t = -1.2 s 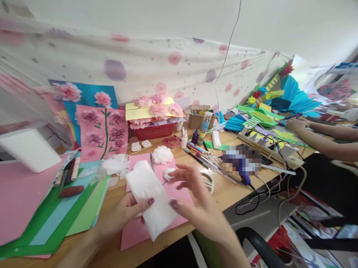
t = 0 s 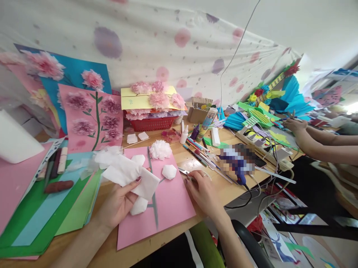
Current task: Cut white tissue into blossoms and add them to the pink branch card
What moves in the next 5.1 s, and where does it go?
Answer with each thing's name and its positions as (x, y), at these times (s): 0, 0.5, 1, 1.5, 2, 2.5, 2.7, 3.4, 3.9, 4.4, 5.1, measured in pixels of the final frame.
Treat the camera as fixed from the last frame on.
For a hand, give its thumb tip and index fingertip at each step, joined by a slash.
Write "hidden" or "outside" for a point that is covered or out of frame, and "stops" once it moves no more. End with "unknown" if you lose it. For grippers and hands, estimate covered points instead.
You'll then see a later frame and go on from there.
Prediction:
folded white tissue: (132, 176) (134, 173) (122, 169) (120, 168) (122, 169) (129, 177) (131, 180) (132, 180) (127, 180) (127, 180) (132, 183)
scissors with pale handles: (193, 176) (194, 177) (210, 175) (163, 201) (163, 202) (167, 210) (168, 211) (169, 210) (171, 212) (177, 214) (175, 219)
left hand: (141, 180)/(138, 165) (137, 177)/(138, 164) (131, 175)/(129, 161) (128, 172)/(126, 160) (131, 171)/(131, 164) (143, 189)/(143, 182) (144, 192)/(145, 186) (144, 194)/(143, 187) (142, 194)/(141, 185) (142, 196)/(142, 187) (144, 199)/(147, 188)
right hand: (188, 180)/(186, 179) (199, 180)/(197, 176) (208, 178)/(210, 178) (182, 189)/(158, 215) (182, 189)/(157, 215) (191, 198)/(160, 233) (190, 196)/(161, 236) (195, 198)/(161, 233) (187, 203)/(171, 235) (184, 209)/(181, 236) (188, 210)/(176, 241)

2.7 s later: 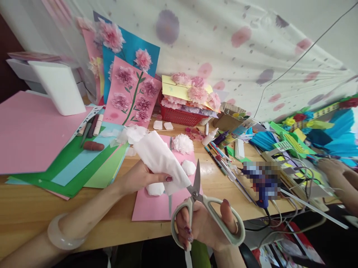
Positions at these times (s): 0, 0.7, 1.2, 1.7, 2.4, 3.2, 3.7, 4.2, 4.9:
folded white tissue: (162, 161) (164, 162) (160, 160) (159, 160) (161, 165) (169, 168) (168, 169) stops
scissors with pale handles: (200, 203) (201, 202) (201, 206) (203, 210) (203, 214) (202, 215) (198, 211) (194, 208) (197, 208)
right hand: (225, 197)/(187, 224) (231, 201)/(189, 222) (221, 203)/(196, 227) (214, 208)/(202, 233) (219, 210)/(199, 236) (227, 218)/(187, 235) unknown

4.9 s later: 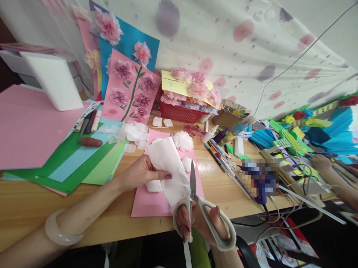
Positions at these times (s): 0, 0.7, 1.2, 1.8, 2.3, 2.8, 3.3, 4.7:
folded white tissue: (168, 168) (169, 168) (171, 173) (171, 172) (173, 176) (174, 178) (175, 183) (163, 183)
scissors with pale handles: (197, 204) (197, 204) (198, 204) (199, 205) (201, 208) (196, 201) (198, 203) (227, 196)
left hand: (173, 177)/(175, 172) (172, 178)/(176, 170) (176, 186)/(178, 177) (176, 184)/(179, 177) (176, 189)/(179, 181) (179, 196)/(180, 190) (178, 201)/(180, 194) (169, 160)/(175, 152)

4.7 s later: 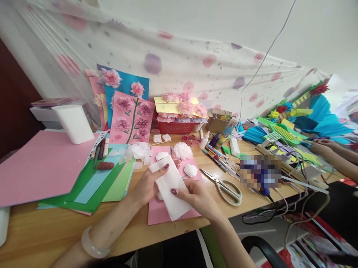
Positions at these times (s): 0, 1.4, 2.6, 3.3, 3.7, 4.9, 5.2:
folded white tissue: (171, 187) (174, 192) (169, 189) (170, 194) (176, 189) (184, 183) (185, 184)
left hand: (172, 166)/(176, 160) (174, 169)/(172, 158) (164, 164)/(170, 155) (168, 170)/(168, 153) (174, 170)/(174, 162) (175, 177)/(181, 180) (173, 179)/(179, 189)
right hand: (174, 189)/(173, 195) (173, 197)/(162, 200) (181, 197)/(156, 205) (176, 216)/(159, 217) (175, 200)/(171, 185) (188, 178)/(184, 183) (188, 176)/(185, 184)

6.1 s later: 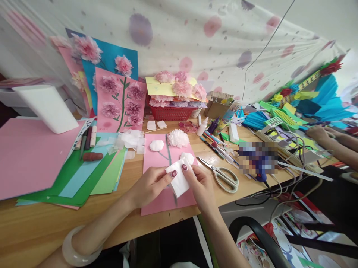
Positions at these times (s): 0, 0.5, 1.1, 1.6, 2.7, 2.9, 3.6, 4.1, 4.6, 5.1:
folded white tissue: (180, 177) (178, 173) (176, 172) (178, 168) (179, 173) (182, 173) (185, 175) (156, 150) (150, 146) (153, 148)
scissors with pale handles: (219, 174) (219, 174) (219, 174) (219, 174) (219, 174) (219, 174) (219, 174) (219, 173) (205, 178) (178, 186)
left hand: (178, 174)/(173, 187) (171, 165)/(165, 180) (168, 163)/(171, 170) (167, 161)/(172, 169) (170, 168)/(173, 170) (166, 171)/(176, 171) (168, 175)/(179, 173) (150, 153)/(150, 151) (146, 152)/(146, 152) (149, 151)/(146, 155)
right hand: (185, 167)/(180, 174) (186, 168)/(178, 177) (176, 186)/(170, 180) (186, 174)/(184, 181) (186, 179)/(192, 166) (182, 182)/(187, 162) (186, 177)/(188, 165) (222, 178)/(222, 174) unknown

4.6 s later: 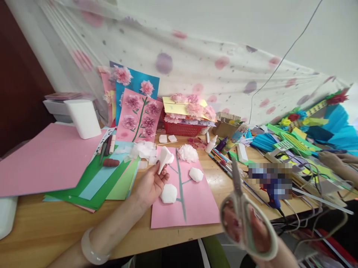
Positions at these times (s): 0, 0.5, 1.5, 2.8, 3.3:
folded white tissue: (164, 158) (168, 161) (171, 163) (178, 166) (180, 168)
scissors with pale handles: (216, 195) (193, 199) (199, 194) (200, 193) (202, 193)
left hand: (160, 164)/(161, 163) (164, 163)/(161, 166) (168, 162)/(166, 163) (174, 164)/(170, 170) (176, 166)/(174, 169)

